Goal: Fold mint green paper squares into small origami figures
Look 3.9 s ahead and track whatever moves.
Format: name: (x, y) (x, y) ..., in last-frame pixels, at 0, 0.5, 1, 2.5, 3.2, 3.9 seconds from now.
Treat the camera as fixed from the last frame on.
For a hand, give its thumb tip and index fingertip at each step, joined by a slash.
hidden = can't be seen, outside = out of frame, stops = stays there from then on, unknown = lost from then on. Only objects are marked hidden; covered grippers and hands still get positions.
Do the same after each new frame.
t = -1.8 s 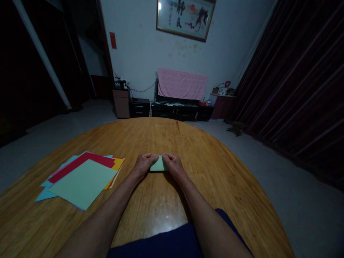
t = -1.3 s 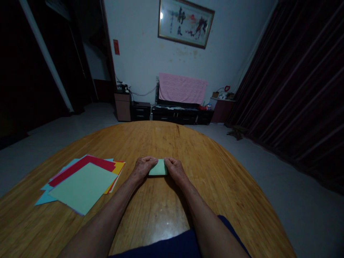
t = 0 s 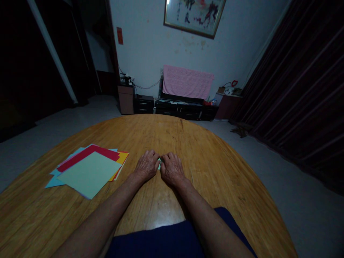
folded mint green paper: (160, 164) (159, 164) (158, 164) (159, 164) (158, 158) (153, 155)
left hand: (159, 161)/(159, 159) (156, 165)/(159, 157) (152, 165)/(155, 155) (152, 162)/(156, 154) (155, 156)/(158, 156) (146, 151)/(148, 152)
right hand: (163, 163)/(162, 160) (164, 165)/(161, 159) (165, 166)/(163, 159) (168, 159)/(163, 157) (168, 157)/(162, 152) (160, 171)/(154, 165)

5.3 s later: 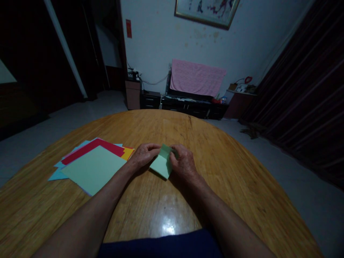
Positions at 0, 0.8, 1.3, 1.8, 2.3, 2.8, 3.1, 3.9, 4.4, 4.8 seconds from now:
folded mint green paper: (162, 163) (160, 168) (162, 168) (160, 167) (162, 168) (164, 168) stops
left hand: (161, 151)/(163, 149) (160, 158)/(163, 156) (156, 159)/(161, 151) unknown
right hand: (173, 153)/(167, 150) (169, 158)/(166, 154) (171, 161)/(167, 160) (170, 163)/(165, 162) stops

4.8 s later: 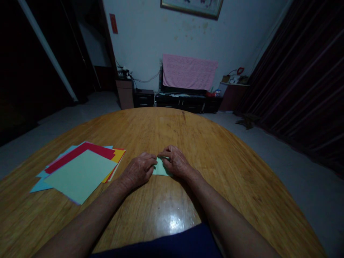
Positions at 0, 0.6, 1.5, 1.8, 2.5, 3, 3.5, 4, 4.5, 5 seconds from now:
left hand: (152, 166)/(157, 165) (152, 165)/(157, 165) (152, 166)/(157, 166) (151, 166)/(155, 167) (153, 168)/(157, 169) (153, 168)/(157, 169) (153, 169)/(155, 173) stops
right hand: (164, 159)/(158, 157) (164, 159)/(158, 157) (163, 160)/(157, 158) (163, 160)/(157, 158) (163, 160)/(157, 158) (163, 160)/(157, 158) (161, 158)/(158, 158) (157, 158)/(158, 157) (165, 152)/(158, 150) (163, 161)/(156, 162)

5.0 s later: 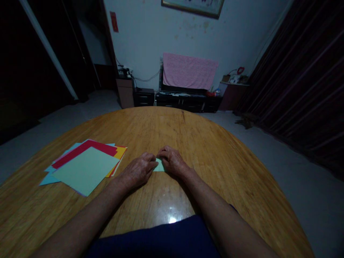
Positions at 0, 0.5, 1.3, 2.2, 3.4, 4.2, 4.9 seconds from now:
left hand: (154, 167)/(157, 169) (154, 166)/(158, 167) (153, 168)/(156, 170) (149, 173)/(157, 171) (149, 171)/(156, 171) unknown
right hand: (163, 158)/(156, 159) (163, 158)/(156, 160) (161, 157)/(157, 159) (165, 152)/(165, 154) (158, 160)/(153, 160) (159, 160)/(154, 160) (166, 154)/(163, 151)

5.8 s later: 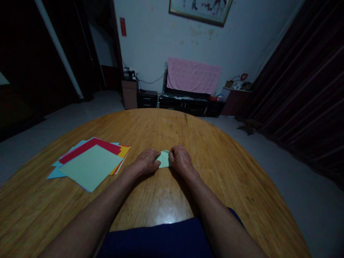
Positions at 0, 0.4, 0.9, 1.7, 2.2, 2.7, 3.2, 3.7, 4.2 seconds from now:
right hand: (172, 153)/(170, 154) (171, 152)/(172, 143) (168, 153)/(166, 146) (169, 154)/(166, 153) (168, 160)/(164, 158) (167, 162)/(163, 161) (166, 162)/(162, 163) (169, 161)/(164, 160) (169, 162)/(163, 163)

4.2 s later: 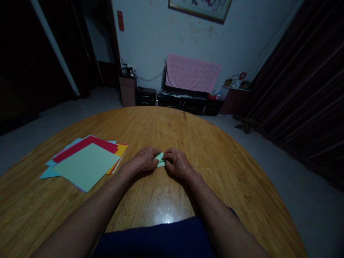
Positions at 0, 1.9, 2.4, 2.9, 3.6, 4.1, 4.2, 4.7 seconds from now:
right hand: (168, 161)/(162, 162) (170, 166)/(161, 161) (177, 169)/(168, 167) (168, 158)/(162, 157) (166, 162)/(159, 159) (167, 163)/(160, 160) (169, 163)/(163, 163) (171, 157)/(168, 156)

